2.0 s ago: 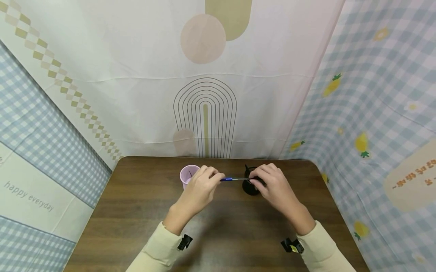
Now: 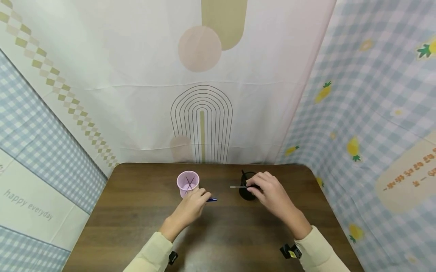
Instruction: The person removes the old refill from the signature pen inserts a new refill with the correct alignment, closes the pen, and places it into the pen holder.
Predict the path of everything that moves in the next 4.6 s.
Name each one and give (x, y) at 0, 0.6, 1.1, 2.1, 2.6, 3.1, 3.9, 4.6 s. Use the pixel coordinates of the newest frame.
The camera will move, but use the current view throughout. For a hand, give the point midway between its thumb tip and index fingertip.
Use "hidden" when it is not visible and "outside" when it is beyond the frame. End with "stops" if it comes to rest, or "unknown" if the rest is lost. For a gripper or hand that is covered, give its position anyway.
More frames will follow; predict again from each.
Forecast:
blue pen barrel: (211, 199) (210, 208) (210, 222) (208, 228) (207, 228) stops
left hand: (210, 199) (209, 207) (210, 220) (208, 226) (208, 226) (209, 211) (218, 185) (230, 182)

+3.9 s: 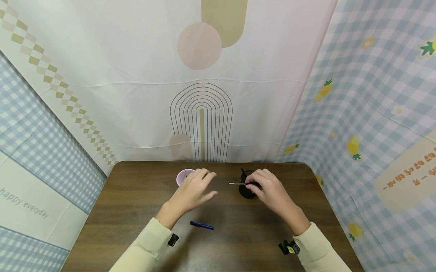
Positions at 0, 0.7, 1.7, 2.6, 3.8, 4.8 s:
left hand: (217, 184) (230, 181) (238, 185) (233, 183) (227, 185) (221, 186)

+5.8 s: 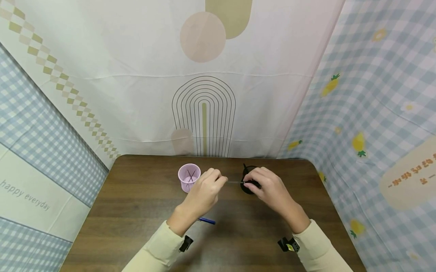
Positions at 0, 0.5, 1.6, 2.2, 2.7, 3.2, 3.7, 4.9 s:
thin pen refill: (232, 182) (230, 182) (223, 183) (221, 188) (219, 194) (218, 200) (217, 202) (216, 204)
left hand: (222, 181) (220, 181) (216, 180) (214, 186) (213, 192) (213, 198) (212, 200) (211, 202)

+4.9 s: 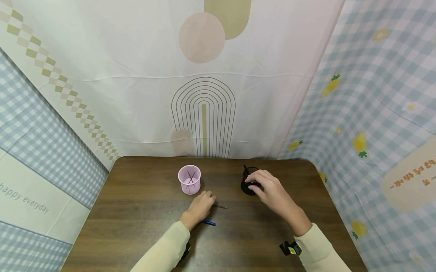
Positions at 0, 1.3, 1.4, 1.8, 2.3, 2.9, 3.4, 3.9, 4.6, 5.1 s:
left hand: (212, 203) (210, 200) (210, 199) (208, 194) (204, 186) (198, 178) stops

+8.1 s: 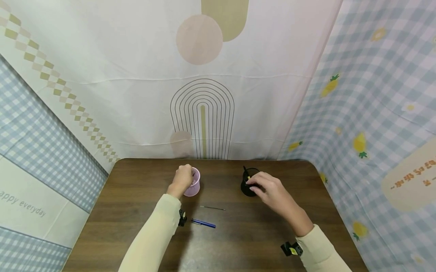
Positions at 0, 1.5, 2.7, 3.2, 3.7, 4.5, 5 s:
thin pen refill: (193, 175) (190, 168) (204, 165) (213, 165) (223, 173) (233, 177) (237, 179)
left hand: (192, 178) (196, 167) (207, 167) (212, 165) (221, 171) (229, 175) (232, 177)

